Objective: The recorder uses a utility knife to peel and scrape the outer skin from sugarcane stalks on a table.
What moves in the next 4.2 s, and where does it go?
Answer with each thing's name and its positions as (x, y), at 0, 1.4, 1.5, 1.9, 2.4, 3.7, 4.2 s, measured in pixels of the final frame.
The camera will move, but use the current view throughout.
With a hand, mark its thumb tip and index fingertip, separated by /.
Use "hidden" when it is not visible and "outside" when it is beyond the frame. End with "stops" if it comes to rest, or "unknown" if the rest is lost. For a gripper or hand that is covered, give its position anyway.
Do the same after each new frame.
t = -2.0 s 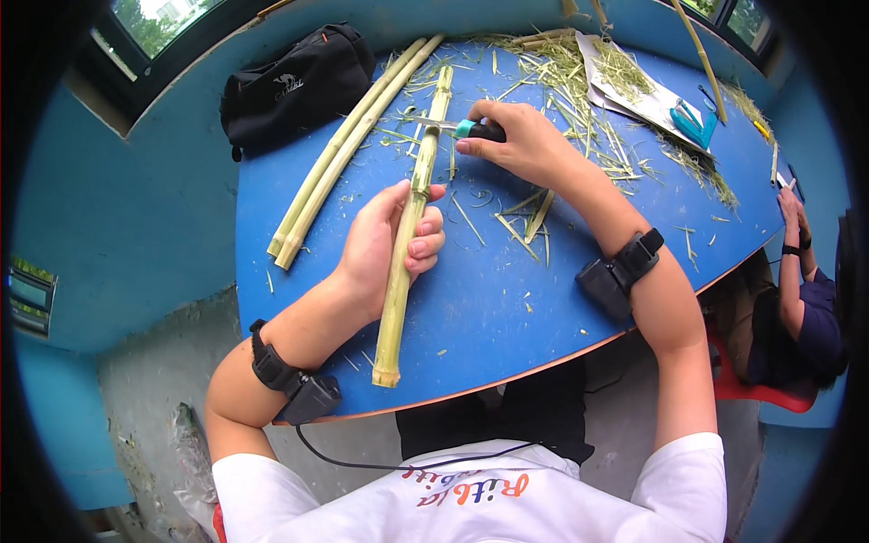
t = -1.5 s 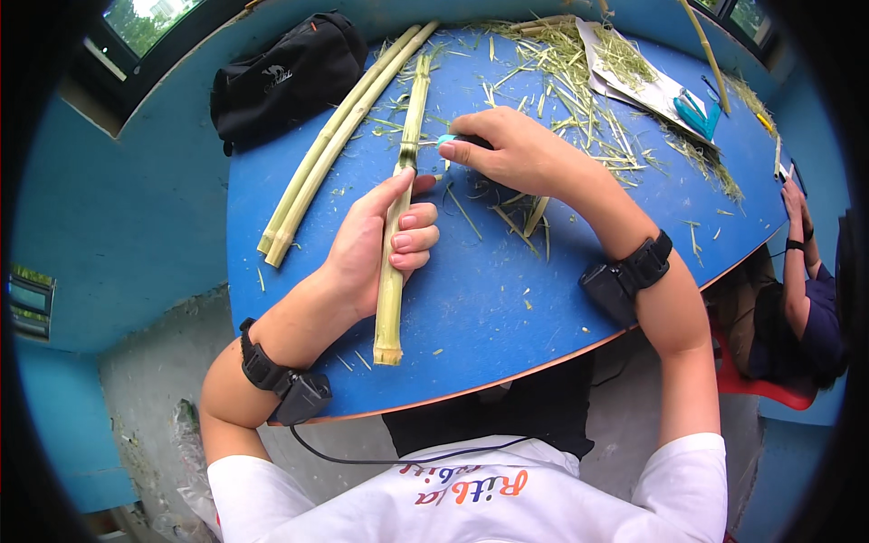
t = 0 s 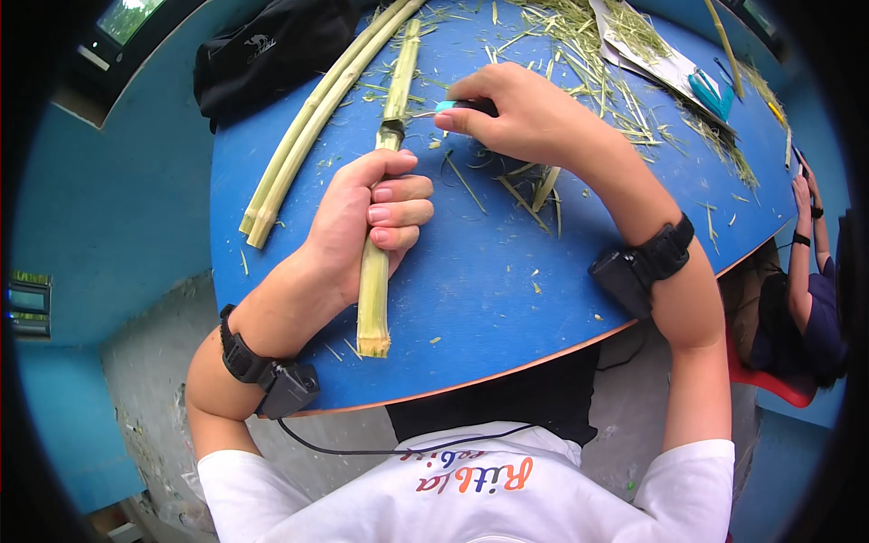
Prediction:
short peeled sugarcane stalk: (384, 152) (394, 169) (392, 169) (388, 162) (411, 186) (415, 182) (404, 177)
knife with teal and black handle: (445, 107) (436, 92) (451, 76) (447, 84) (472, 70) (484, 62) (465, 76)
left hand: (413, 156)/(392, 174) (417, 174)/(418, 177) (416, 179)/(415, 177) (410, 171)/(414, 170) (430, 207)/(447, 201) (446, 212)/(450, 203) (432, 188)/(442, 185)
right hand: (446, 119)/(477, 116) (433, 117)/(456, 108) (451, 89)/(475, 84) (448, 98)/(473, 88) (466, 83)/(495, 83) (484, 72)/(510, 76) (462, 91)/(494, 94)

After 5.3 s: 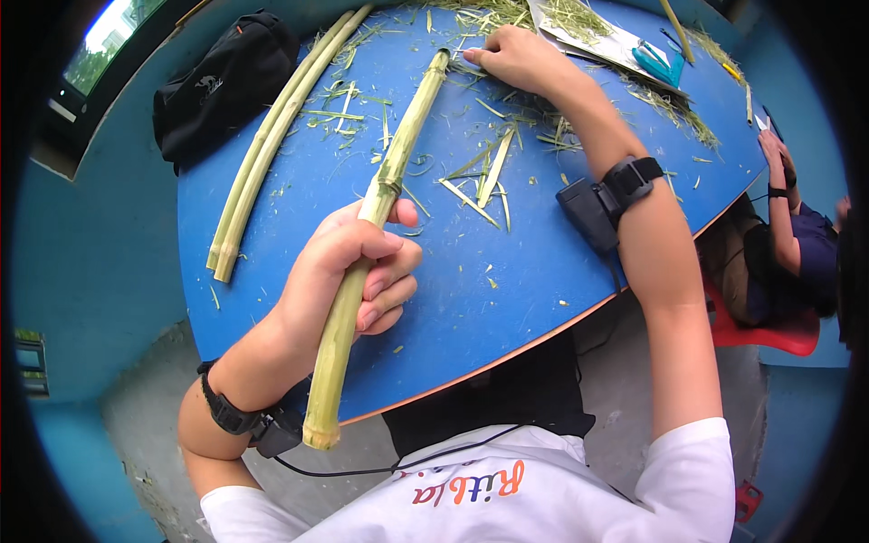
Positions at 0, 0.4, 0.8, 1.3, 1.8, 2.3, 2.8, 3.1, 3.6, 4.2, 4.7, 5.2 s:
short peeled sugarcane stalk: (376, 212) (367, 205) (360, 204) (367, 214) (356, 189) (354, 183) (350, 187) (342, 180) (333, 173) (339, 172) (345, 177) (369, 194)
knife with teal and black handle: (470, 53) (462, 63) (449, 58) (452, 65) (454, 70) (419, 95) (417, 75) (379, 131) (370, 111) (390, 115) (416, 101) (429, 74)
left hand: (398, 238)/(416, 221) (385, 231)/(406, 218) (378, 233)/(393, 216) (393, 245)/(407, 228) (375, 211)/(391, 199) (372, 207)/(386, 192) (374, 214)/(381, 200) (359, 201)/(370, 186) (355, 189)/(359, 177) (356, 183)/(371, 181) (366, 178)/(383, 184) (387, 198)/(397, 215)
right hand: (467, 58)/(503, 65) (456, 67)/(492, 84) (442, 63)/(472, 67) (448, 71)/(477, 73) (452, 78)/(480, 86) (418, 106)/(448, 109) (415, 87)/(438, 87) (381, 141)/(419, 137) (375, 134)/(403, 127) (390, 129)/(423, 124) (417, 114)/(447, 111) (423, 80)/(451, 85)

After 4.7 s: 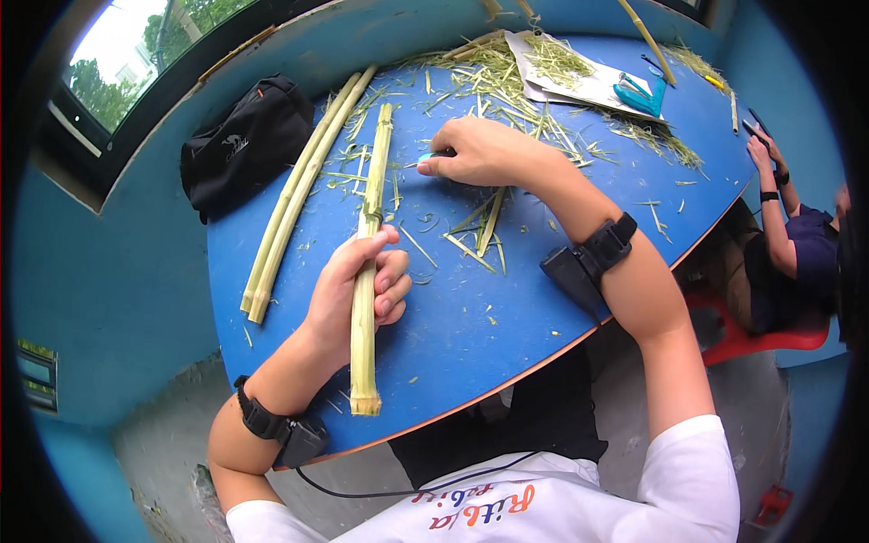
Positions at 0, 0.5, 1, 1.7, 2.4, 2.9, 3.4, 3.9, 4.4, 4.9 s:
short peeled sugarcane stalk: (368, 233) (390, 249) (394, 245) (391, 256) (410, 253) (395, 234) (409, 223) stops
knife with teal and black handle: (426, 159) (436, 132) (454, 119) (470, 114) (453, 96) (461, 112) (456, 100) (463, 111) (475, 93) (460, 102)
left hand: (387, 234)/(402, 240) (406, 253)/(416, 267) (416, 252)/(426, 256) (414, 265)/(426, 259) (432, 268)/(446, 260) (417, 239)/(427, 243) (414, 222)/(429, 251) (429, 232)/(429, 254) (417, 227)/(429, 248) (416, 229)/(428, 250)
right hand: (428, 172)/(455, 167) (432, 139)/(457, 141) (450, 125)/(476, 127) (464, 121)/(491, 128) (452, 106)/(475, 100) (454, 118)/(480, 120) (445, 109)/(475, 112) (455, 122)/(483, 122) (468, 101)/(496, 104) (454, 103)/(482, 104)

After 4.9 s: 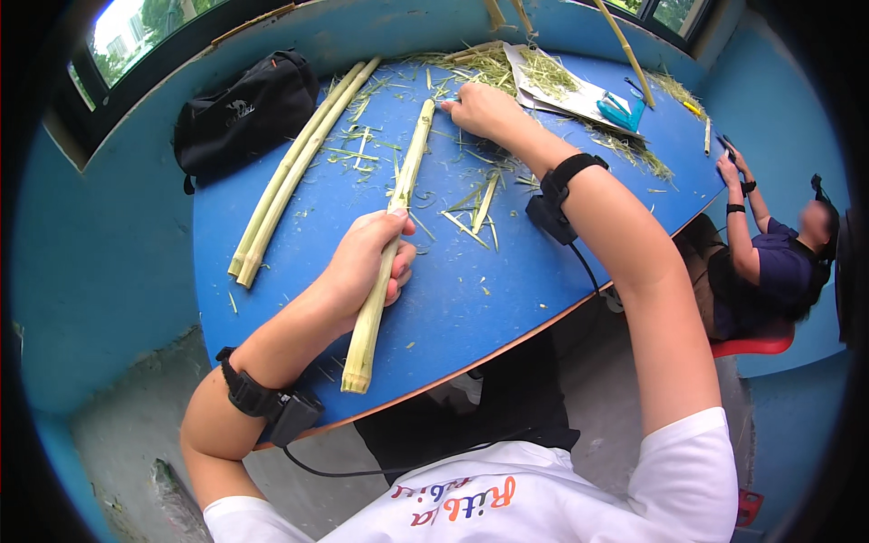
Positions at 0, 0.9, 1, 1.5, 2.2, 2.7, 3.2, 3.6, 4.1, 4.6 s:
short peeled sugarcane stalk: (399, 209) (389, 200) (387, 200) (375, 198) (374, 204) (385, 200) (367, 210) (365, 202) (362, 223) (367, 219)
knife with teal and black handle: (449, 103) (428, 120) (427, 122) (396, 118) (396, 118) (420, 109) (392, 145) (423, 143) (404, 177) (418, 145)
left hand: (406, 211)/(414, 233) (398, 198)/(404, 219) (399, 201)/(404, 223) (386, 200)/(391, 218) (382, 201)/(390, 219) (394, 192)/(405, 212) (365, 194)/(391, 209) (370, 203)/(393, 211) (370, 202)/(381, 219) (400, 217)/(377, 245)
right hand: (445, 103)/(469, 107) (423, 129)/(450, 131) (425, 131)/(451, 134) (399, 128)/(420, 131) (411, 137)/(418, 127) (435, 126)/(441, 124) (399, 162)/(410, 151) (408, 156)/(441, 155) (394, 186)/(429, 189) (411, 151)/(443, 159)

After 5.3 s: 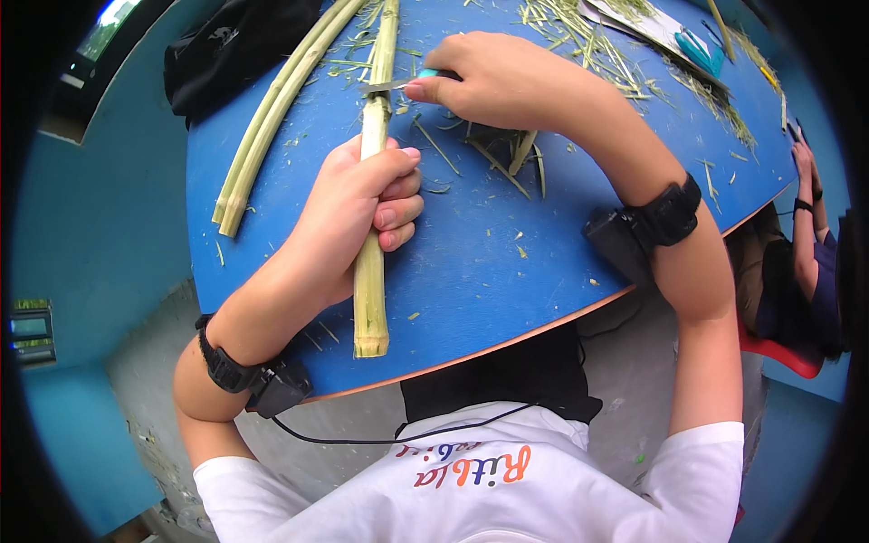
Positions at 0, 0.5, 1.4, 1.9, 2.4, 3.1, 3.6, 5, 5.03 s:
short peeled sugarcane stalk: (373, 143) (386, 152) (392, 137) (413, 132) (418, 125) (439, 130) (433, 134) (408, 133) (407, 133)
knife with teal and black handle: (428, 76) (446, 23) (447, 91) (467, 34) (464, 69) (475, 30) (479, 58) (454, 64) (453, 62)
left hand: (421, 146)/(399, 159) (427, 177)/(405, 180) (425, 147)/(428, 143) (450, 151)/(444, 146) (464, 140)/(457, 139) (453, 129)/(467, 143) (467, 135)/(465, 153) (432, 128)/(438, 149) (432, 129)/(437, 150)
right hand: (418, 85)/(456, 79) (428, 39)/(457, 46) (442, 110)/(470, 105) (483, 44)/(493, 43) (481, 80)/(492, 77) (497, 40)/(505, 38) (488, 69)/(501, 67) (435, 73)/(463, 68) (437, 72)/(469, 70)

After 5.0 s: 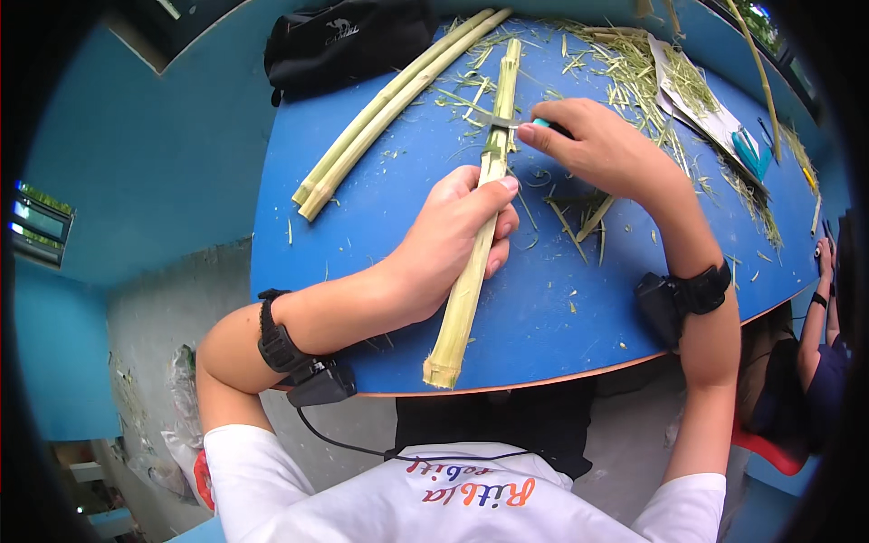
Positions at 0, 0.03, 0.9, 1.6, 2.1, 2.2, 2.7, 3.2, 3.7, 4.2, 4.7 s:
short peeled sugarcane stalk: (492, 176) (491, 176) (489, 188) (489, 186) (487, 200) (494, 206) (517, 209) (517, 208) (512, 207) (505, 203) (500, 199)
knife with teal and black handle: (540, 125) (540, 123) (585, 72) (579, 81) (553, 112) (560, 104) (575, 110) (569, 97) stops
left hand: (514, 178)/(513, 198) (514, 179)/(511, 198) (512, 199)/(502, 215) (509, 202)/(503, 214) (516, 229)/(504, 215) (520, 237)/(508, 223) (539, 244)/(526, 231) (535, 240)/(520, 233) (533, 243)/(523, 227) (527, 238)/(518, 221) (529, 229)/(520, 220)
right hand: (524, 129)/(546, 130) (525, 128)/(549, 133) (567, 80)/(583, 73) (572, 83)/(581, 87) (564, 125)/(574, 130) (573, 116)/(582, 119) (585, 122)/(595, 124) (584, 110)/(594, 112) (580, 109)/(591, 111) (580, 108)/(587, 108) (551, 109)/(577, 101)

